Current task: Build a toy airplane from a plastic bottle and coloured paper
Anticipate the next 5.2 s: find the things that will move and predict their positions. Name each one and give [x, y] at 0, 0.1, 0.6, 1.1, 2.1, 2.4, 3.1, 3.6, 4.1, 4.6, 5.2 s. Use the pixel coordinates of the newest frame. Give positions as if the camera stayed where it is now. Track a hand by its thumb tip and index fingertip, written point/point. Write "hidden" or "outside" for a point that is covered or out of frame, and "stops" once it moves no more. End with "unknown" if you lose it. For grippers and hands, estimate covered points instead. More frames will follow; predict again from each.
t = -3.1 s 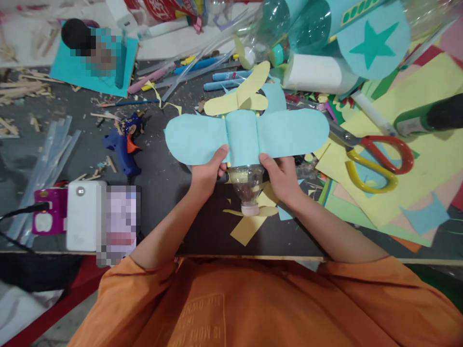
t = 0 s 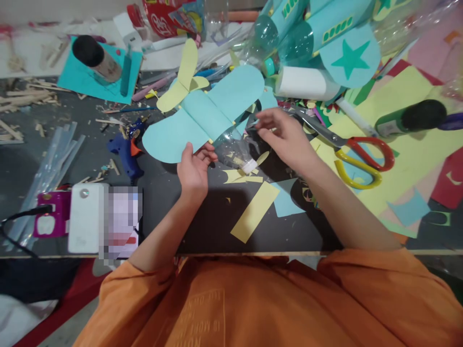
plastic bottle airplane with blue and yellow paper wings: [207, 116] [206, 114] [197, 115] [195, 113] [199, 112] [232, 127] [236, 124] [234, 110] [235, 107] [233, 110] [242, 111]
narrow yellow paper strip: hidden hidden [244, 164] [244, 164] [244, 164] [244, 164] [244, 164] [244, 164] [244, 164] [248, 163] [269, 152]
wide yellow paper strip: [255, 212] [255, 212] [255, 212] [251, 213] [248, 189] [258, 189] [285, 188] [281, 191] [272, 197] stops
left hand: [188, 140]/[203, 147] [186, 138]/[204, 145] [191, 140]/[217, 133] [188, 144]/[205, 142] [198, 150]/[213, 149] [236, 169]/[254, 164] [282, 211]/[294, 202] [220, 135]/[226, 112] [221, 134]/[225, 110] [220, 139]/[226, 115] [231, 146]/[236, 137]
right hand: [258, 131]/[252, 123] [274, 145]/[270, 143] [256, 179]/[258, 180] [267, 190]/[271, 192] [266, 177]/[260, 185] [274, 171]/[259, 171] [285, 162]/[271, 156] [277, 166]/[262, 163] [257, 169]/[259, 168] [259, 167]/[261, 173] [276, 165]/[277, 172]

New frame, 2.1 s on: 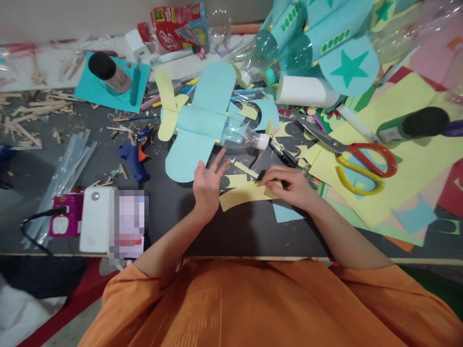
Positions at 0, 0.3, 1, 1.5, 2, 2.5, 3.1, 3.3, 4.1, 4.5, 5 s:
plastic bottle airplane with blue and yellow paper wings: [203, 122] [234, 135] [236, 134] [235, 119] [236, 117] [234, 119] [243, 120] stops
narrow yellow paper strip: [246, 170] [246, 170] [246, 170] [246, 170] [246, 170] [249, 168] [269, 159] [269, 161] [258, 168] [237, 155] [240, 159]
wide yellow paper strip: [248, 195] [258, 195] [284, 193] [278, 198] [270, 200] stops
scissors with red and yellow handles: [349, 155] [349, 155] [349, 155] [349, 155] [349, 155] [349, 155] [349, 155] [349, 155] [349, 155] [347, 158] [378, 204]
left hand: [202, 157]/[216, 156] [238, 175]/[256, 170] [280, 217]/[293, 209] [223, 142]/[228, 120] [223, 142]/[228, 119] [223, 147]/[228, 124] [233, 153]/[238, 144] [236, 155]/[240, 150] [256, 173]/[251, 183] [237, 158]/[240, 170] [237, 163]/[239, 174]
right hand: [267, 182]/[261, 190] [275, 176]/[260, 177] [286, 168]/[272, 163] [278, 172]/[263, 169] [258, 174]/[260, 174] [260, 173]/[262, 178] [276, 172]/[277, 178] [275, 170]/[275, 176] [309, 171]/[306, 157] [342, 170]/[339, 141] [359, 216]/[355, 203]

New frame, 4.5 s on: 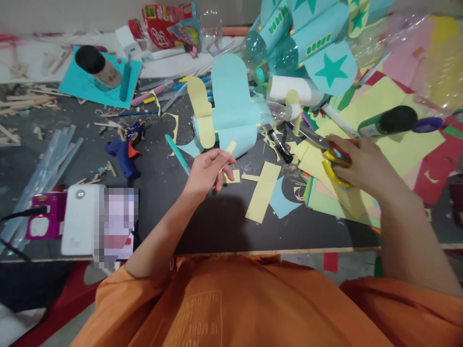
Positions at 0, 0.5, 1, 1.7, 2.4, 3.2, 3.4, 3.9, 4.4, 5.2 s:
narrow yellow paper strip: [229, 149] [232, 153] [235, 160] [237, 162] [237, 162] [219, 149] [227, 154] [245, 175] [251, 153] [248, 159]
scissors with red and yellow handles: [333, 154] [361, 192] [285, 205] [275, 203] [275, 203] [347, 175] [342, 155] [346, 157] stops
blue hot glue gun: [123, 153] [123, 153] [123, 153] [123, 153] [123, 153] [123, 153] [123, 153] [123, 153] [122, 148] [199, 138]
left hand: [230, 153]/[232, 165] [229, 157]/[231, 168] [234, 164]/[231, 176] [237, 167]/[233, 179] [235, 167]/[233, 179] [221, 147]/[222, 158] [230, 155]/[226, 167] [241, 175]/[229, 184] [133, 162]/[113, 156] [210, 152]/[204, 154]
right hand: [329, 166]/[325, 139] [344, 204]/[341, 194] [289, 216]/[277, 214] [275, 210]/[267, 212] [270, 215]/[265, 212] [341, 186]/[348, 172] [340, 169]/[355, 148] [250, 171]/[252, 180] [260, 155]/[255, 157] [256, 155]/[250, 156]

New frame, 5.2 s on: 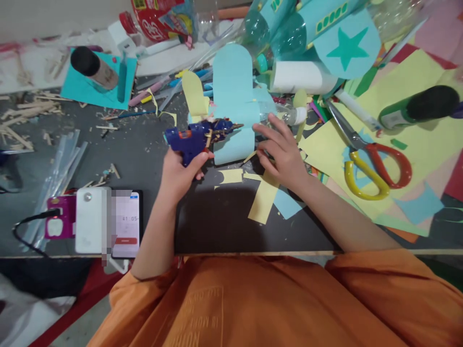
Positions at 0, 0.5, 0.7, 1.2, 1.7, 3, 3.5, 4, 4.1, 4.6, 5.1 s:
narrow yellow paper strip: [250, 157] [249, 161] [249, 161] [249, 159] [249, 160] [249, 158] [263, 142] [261, 144] [262, 138] [232, 120] [229, 125]
blue hot glue gun: [195, 138] [199, 138] [199, 138] [188, 138] [180, 139] [133, 150] stops
left hand: [207, 153]/[202, 155] [205, 148]/[209, 158] [205, 148]/[205, 159] [197, 149]/[191, 155] [192, 150]/[183, 159] [162, 145]/[159, 126] [211, 144]/[207, 125] [210, 159]/[202, 133] [215, 155]/[210, 131] [227, 152]/[224, 132] [229, 153]/[223, 130]
right hand: [258, 153]/[252, 154] [256, 153]/[252, 157] [257, 153]/[251, 156] [256, 154]/[251, 156] [257, 153]/[250, 154] [257, 153]/[253, 157] [273, 143]/[267, 143] [273, 144]/[266, 147] [274, 135]/[268, 140] [237, 112]/[244, 121] [231, 119]/[241, 126]

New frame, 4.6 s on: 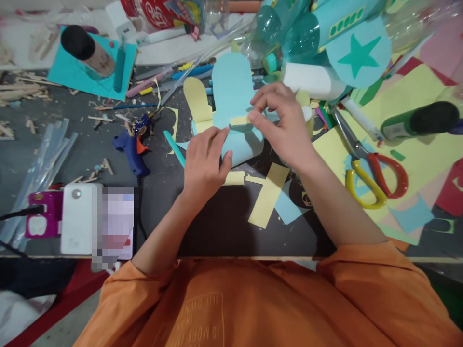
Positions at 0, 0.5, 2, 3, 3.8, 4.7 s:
left hand: [233, 154]/[230, 132] [234, 155]/[228, 130] [237, 152]/[234, 130] [240, 162]/[232, 126] [242, 164]/[232, 124] [238, 159]/[233, 129]
right hand: [246, 113]/[252, 123] [239, 119]/[248, 127] [243, 121]/[248, 121] [240, 123]/[250, 121] [252, 117]/[253, 119] [241, 124]/[247, 117]

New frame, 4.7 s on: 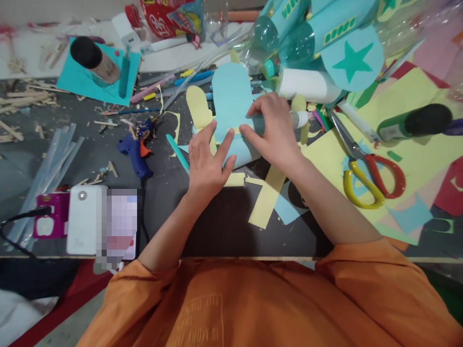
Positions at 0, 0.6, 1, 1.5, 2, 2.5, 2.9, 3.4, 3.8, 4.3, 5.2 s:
teal pen: [179, 154] [179, 154] [179, 154] [179, 154] [179, 154] [179, 154] [179, 154] [179, 154] [179, 154] [176, 153] [288, 184]
left hand: [237, 160]/[232, 132] [239, 159]/[233, 133] [240, 160]/[235, 133] [241, 161]/[232, 132] [241, 159]/[235, 135] [239, 160]/[231, 134] [238, 160]/[231, 136] [238, 159]/[231, 137] [205, 148]/[207, 126] [189, 164]/[164, 140] [251, 190]/[260, 183]
right hand: [241, 127]/[246, 121] [241, 128]/[247, 119] [248, 124]/[251, 116] [242, 128]/[248, 117] [248, 129]/[248, 117] [241, 130]/[243, 113] [239, 129]/[244, 113] [255, 123]/[249, 110] [262, 142]/[256, 113] [265, 149]/[258, 118] [274, 176]/[252, 175]

